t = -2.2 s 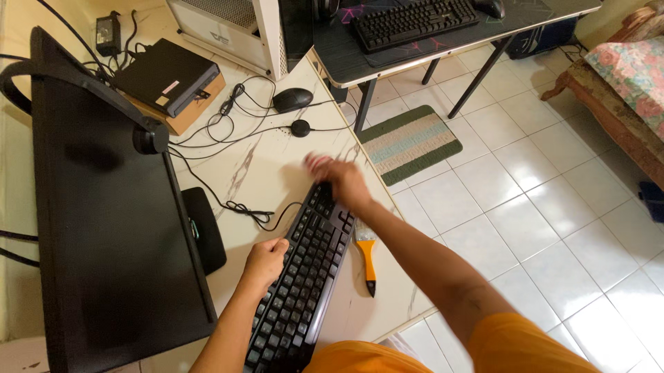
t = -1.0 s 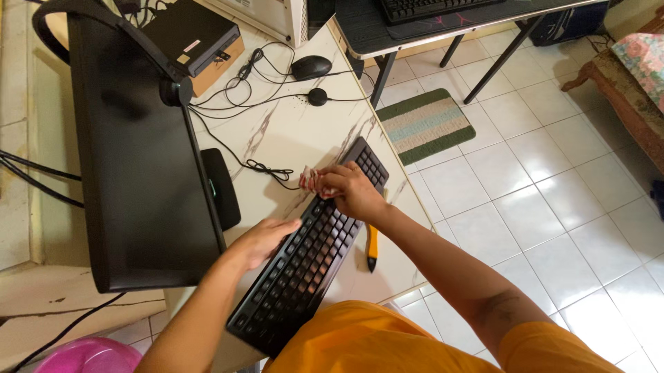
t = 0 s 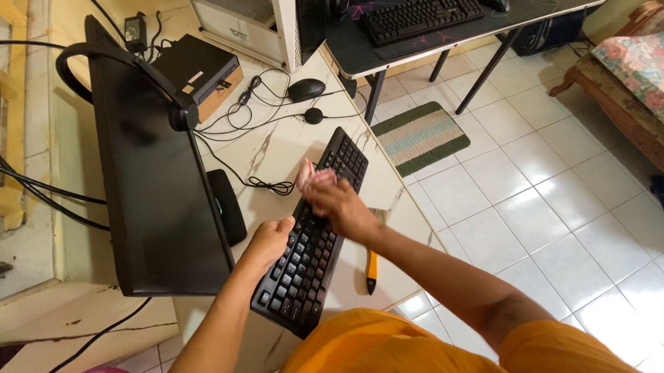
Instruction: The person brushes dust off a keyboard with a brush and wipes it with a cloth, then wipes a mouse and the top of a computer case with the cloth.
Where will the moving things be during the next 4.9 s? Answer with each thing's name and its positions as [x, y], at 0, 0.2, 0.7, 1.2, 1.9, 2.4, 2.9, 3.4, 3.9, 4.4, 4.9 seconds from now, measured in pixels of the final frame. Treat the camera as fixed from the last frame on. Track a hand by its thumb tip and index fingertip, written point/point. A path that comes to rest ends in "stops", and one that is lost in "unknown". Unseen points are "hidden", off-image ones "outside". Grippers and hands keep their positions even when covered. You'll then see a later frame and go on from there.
black wired keyboard: [313, 230] [314, 226] [322, 220] [322, 214] [329, 212] [326, 219] [328, 219] [332, 229] [330, 204] [320, 228] [321, 230]
red and white striped cloth: [313, 179] [319, 186] [310, 231] [309, 215] [293, 259] [335, 262] [358, 238] [366, 163] [370, 134] [348, 161] [326, 167]
left hand: [291, 218]/[290, 238] [292, 215]/[296, 231] [295, 208]/[302, 227] [292, 200]/[298, 213] [300, 203]/[299, 224] [296, 210]/[299, 228] [293, 216]/[303, 231] [296, 227]/[299, 240] [284, 224]/[286, 231] [270, 151]/[267, 144] [265, 153]/[269, 149]
right hand: [326, 202]/[307, 193] [333, 207]/[313, 193] [320, 254]/[301, 246] [322, 240]/[306, 224] [318, 273]/[289, 273] [353, 281]/[350, 282] [368, 267]/[361, 241] [366, 166]/[369, 153] [363, 146]/[365, 133] [347, 175]/[346, 158] [327, 187]/[321, 171]

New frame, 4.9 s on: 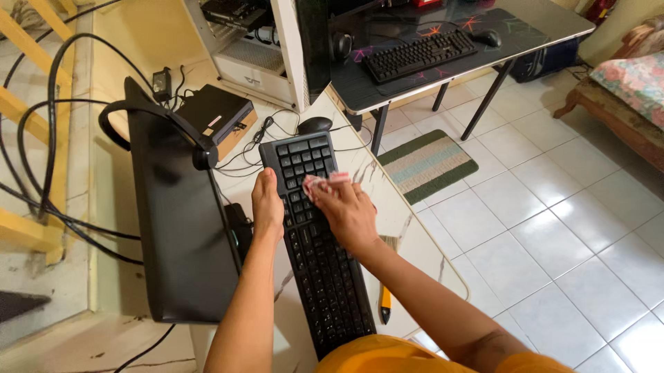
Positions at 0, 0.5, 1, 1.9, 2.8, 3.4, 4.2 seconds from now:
black wired keyboard: [321, 243] [320, 241] [328, 242] [327, 245] [309, 234] [298, 153] [286, 263]
red and white striped cloth: [322, 184] [323, 210] [332, 151] [337, 158] [339, 213] [347, 195] [355, 236]
left hand: [268, 174]/[272, 170] [265, 173]/[269, 169] [257, 178]/[276, 168] [271, 185]/[273, 179] [257, 179]/[260, 174] [243, 115]/[258, 124] [217, 266]/[239, 270]
right hand: [323, 203]/[316, 188] [331, 214]/[326, 206] [256, 168]/[249, 155] [328, 131]/[317, 127] [344, 213]/[342, 196] [335, 184]/[332, 170] [358, 239]/[355, 234]

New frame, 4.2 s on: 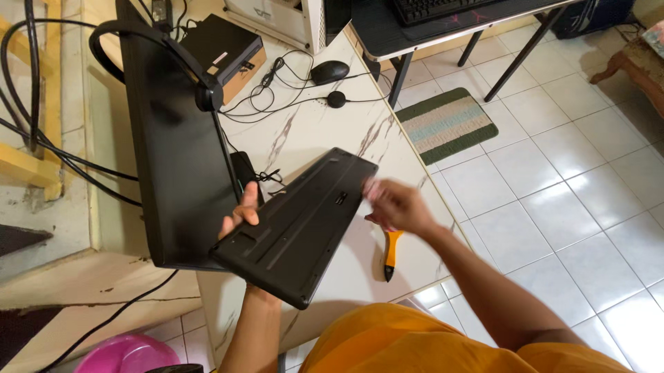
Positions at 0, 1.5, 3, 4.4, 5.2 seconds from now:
black wired keyboard: [301, 225] [299, 212] [310, 163] [323, 199] [336, 194]
red and white striped cloth: [376, 202] [286, 186] [374, 212] [359, 215] [428, 170]
paintbrush with orange handle: [392, 243] [392, 243] [392, 243] [392, 243] [396, 192]
left hand: [227, 222]/[250, 228] [227, 230]/[242, 213] [259, 138]/[254, 122] [318, 242]/[305, 224] [400, 248]/[382, 229]
right hand: [379, 205]/[375, 200] [302, 199]/[289, 197] [354, 182]/[349, 172] [346, 199]/[362, 189] [455, 149]/[447, 139]

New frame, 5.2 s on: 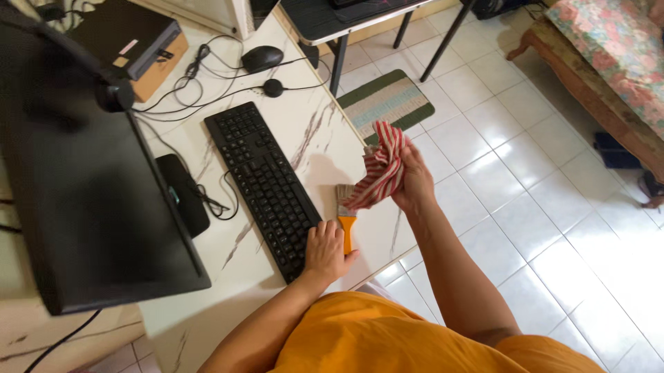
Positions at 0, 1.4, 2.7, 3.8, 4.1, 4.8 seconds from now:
red and white striped cloth: [379, 169] [334, 151] [424, 259] [459, 102] [410, 71] [311, 20]
paintbrush with orange handle: [347, 221] [273, 180] [324, 171] [311, 209] [305, 209] [291, 209]
left hand: [358, 252]/[338, 235] [282, 205]/[270, 196] [337, 192]/[326, 193] [321, 198]/[305, 203] [294, 116]/[274, 101] [271, 104]/[267, 88]
right hand: [403, 145]/[394, 135] [316, 169]/[313, 148] [431, 227]/[399, 218] [463, 74]/[436, 85] [419, 44]/[400, 59] outside/[294, 14]

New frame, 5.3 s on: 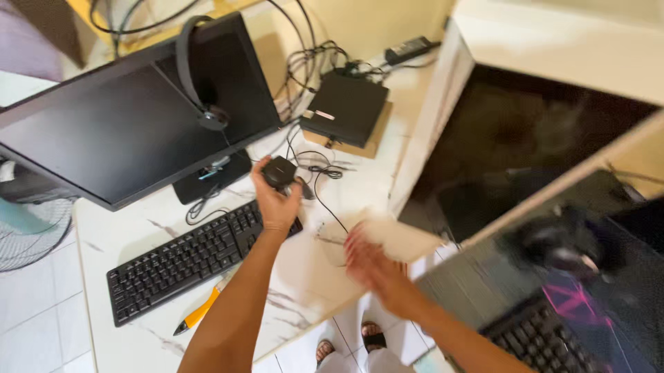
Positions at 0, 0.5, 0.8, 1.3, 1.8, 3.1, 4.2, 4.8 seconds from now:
red and white striped cloth: [361, 252] [285, 175] [315, 170] [360, 227] [347, 214] [276, 147] [289, 136] [324, 178]
black wired mouse: [277, 173] [190, 133] [185, 136] [208, 149] [166, 132] [140, 69] [159, 90] [69, 49]
round black headset cable controller: [303, 189] [227, 149] [215, 151] [244, 155] [210, 126] [190, 110] [210, 121] [106, 59]
left hand: [298, 178]/[269, 156] [204, 136]/[163, 133] [197, 140]/[157, 137] [222, 142]/[188, 140] [174, 118]/[156, 121] [143, 81]/[140, 63] [170, 100]/[146, 85] [38, 33]/[48, 38]
right hand: [366, 271]/[359, 251] [292, 197]/[285, 169] [314, 186]/[319, 162] [357, 258]/[358, 239] [339, 223]/[342, 200] [267, 146]/[258, 137] [281, 132]/[278, 122] [316, 185]/[314, 169]

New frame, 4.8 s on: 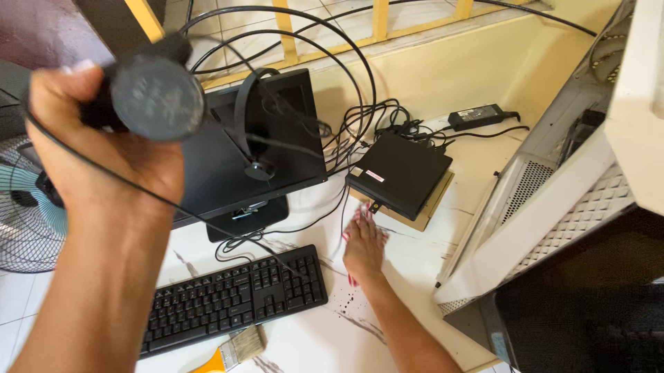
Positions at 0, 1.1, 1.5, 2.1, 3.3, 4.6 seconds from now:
red and white striped cloth: [362, 233] [323, 223] outside [362, 311] [346, 350] [391, 292]
black wired mouse: [114, 88] [108, 113] [162, 150] [185, 174] [178, 165] [246, 159]
round black headset cable controller: [158, 97] [187, 123] [225, 155] [243, 184] [238, 183] [302, 184]
left hand: [81, 69]/[91, 74] [123, 90]/[129, 88] [176, 130]/[174, 123] [202, 165]/[168, 151] [191, 165]/[164, 137] [274, 170]/[224, 137]
right hand: [352, 240]/[352, 221] [324, 231]/[309, 221] outside [373, 358]/[355, 340] [341, 347]/[331, 348] [352, 307]/[355, 282]

